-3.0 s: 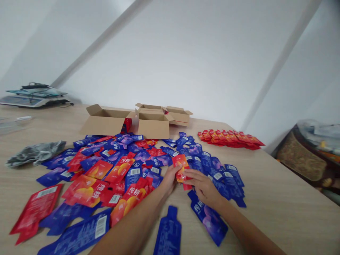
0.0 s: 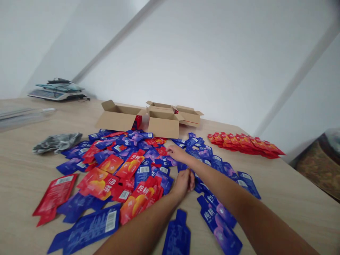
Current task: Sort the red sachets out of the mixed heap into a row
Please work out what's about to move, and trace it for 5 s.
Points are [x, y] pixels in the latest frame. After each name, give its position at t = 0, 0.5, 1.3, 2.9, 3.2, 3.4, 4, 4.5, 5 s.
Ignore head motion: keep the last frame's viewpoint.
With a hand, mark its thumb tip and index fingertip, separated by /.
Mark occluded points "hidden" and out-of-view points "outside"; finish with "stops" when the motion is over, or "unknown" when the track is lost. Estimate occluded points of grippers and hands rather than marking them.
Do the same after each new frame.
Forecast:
red sachet: [162, 151] [165, 151] [201, 171] [261, 142] hidden hidden hidden hidden hidden
red sachet: hidden hidden [169, 152] [169, 152] [169, 152] [169, 152] [164, 153] [170, 155] [203, 169]
left hand: [190, 166]/[193, 181] [190, 167]/[194, 182] [205, 177]/[204, 178] unknown
right hand: [168, 153]/[168, 152] [167, 145]/[170, 146] [214, 164]/[210, 158] [260, 137]/[258, 139] [263, 139]/[261, 141] [239, 140]/[237, 140] [166, 155]/[164, 149] [184, 148]/[181, 149] [215, 168]/[213, 163]

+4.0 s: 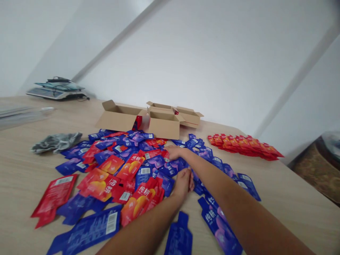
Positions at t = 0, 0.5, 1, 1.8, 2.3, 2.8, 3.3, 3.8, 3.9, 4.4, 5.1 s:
red sachet: [165, 154] [172, 156] [204, 171] [256, 151] [271, 148] hidden hidden hidden hidden hidden hidden
red sachet: [153, 154] [153, 154] [153, 154] [153, 154] [153, 154] [153, 154] [153, 154] [178, 147] [185, 145] [200, 166] [203, 165]
left hand: [191, 166]/[192, 176] [188, 164]/[191, 174] [208, 180]/[206, 183] [204, 173]/[203, 195] unknown
right hand: [167, 155]/[165, 150] [186, 149]/[183, 150] [217, 170]/[214, 165] [267, 156]/[262, 159] [275, 142]/[277, 142] [256, 141]/[253, 145] [168, 151]/[167, 152] unknown

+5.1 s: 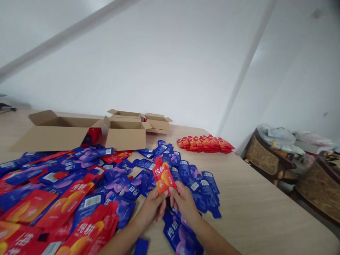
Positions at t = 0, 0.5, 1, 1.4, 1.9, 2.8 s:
red sachet: [164, 177] [213, 143] [214, 143] hidden hidden hidden
left hand: [168, 191]/[169, 201] [167, 187]/[165, 207] [166, 185]/[165, 205] [155, 182]/[158, 192] [162, 187]/[162, 198] [175, 199]/[166, 184]
right hand: [169, 187]/[170, 194] [215, 142]/[215, 148] [215, 140]/[214, 140] [163, 163]/[160, 162] [129, 182]/[131, 180] [184, 171]/[184, 171]

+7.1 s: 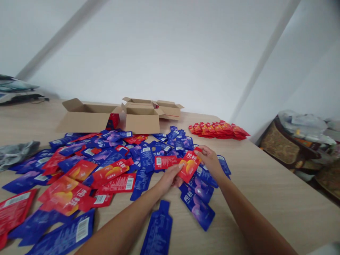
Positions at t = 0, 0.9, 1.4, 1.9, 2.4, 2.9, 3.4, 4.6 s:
red sachet: [190, 165] [210, 135] hidden hidden hidden hidden hidden hidden
red sachet: [167, 162] [167, 162] [167, 162] [167, 162] [166, 161] [180, 155] [180, 156] [234, 128]
right hand: [196, 151]/[196, 149] [212, 143]/[210, 150] unknown

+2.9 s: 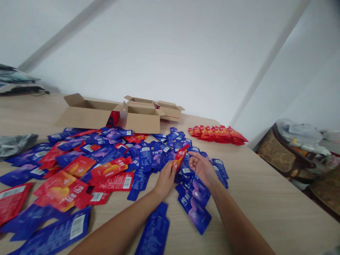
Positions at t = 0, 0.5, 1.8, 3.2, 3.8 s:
red sachet: [180, 157] [180, 158] [233, 133] hidden hidden
red sachet: [109, 170] [109, 170] [109, 170] [140, 158] [178, 159]
left hand: [177, 165]/[179, 163] [182, 167]/[183, 170] [178, 164]/[176, 180] [176, 164]/[179, 175] [181, 165]/[181, 172]
right hand: [195, 155]/[190, 156] [183, 165]/[183, 170] [235, 129]/[233, 129] [146, 152]/[149, 153] [184, 161]/[184, 166]

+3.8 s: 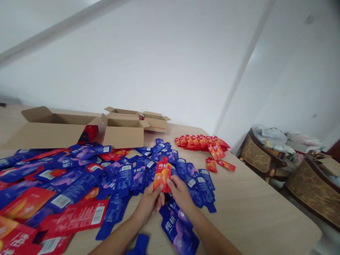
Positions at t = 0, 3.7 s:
red sachet: [163, 176] [210, 156]
left hand: [164, 184]/[165, 191] [164, 181]/[163, 198]
right hand: [168, 178]/[168, 184] [214, 159]/[210, 155]

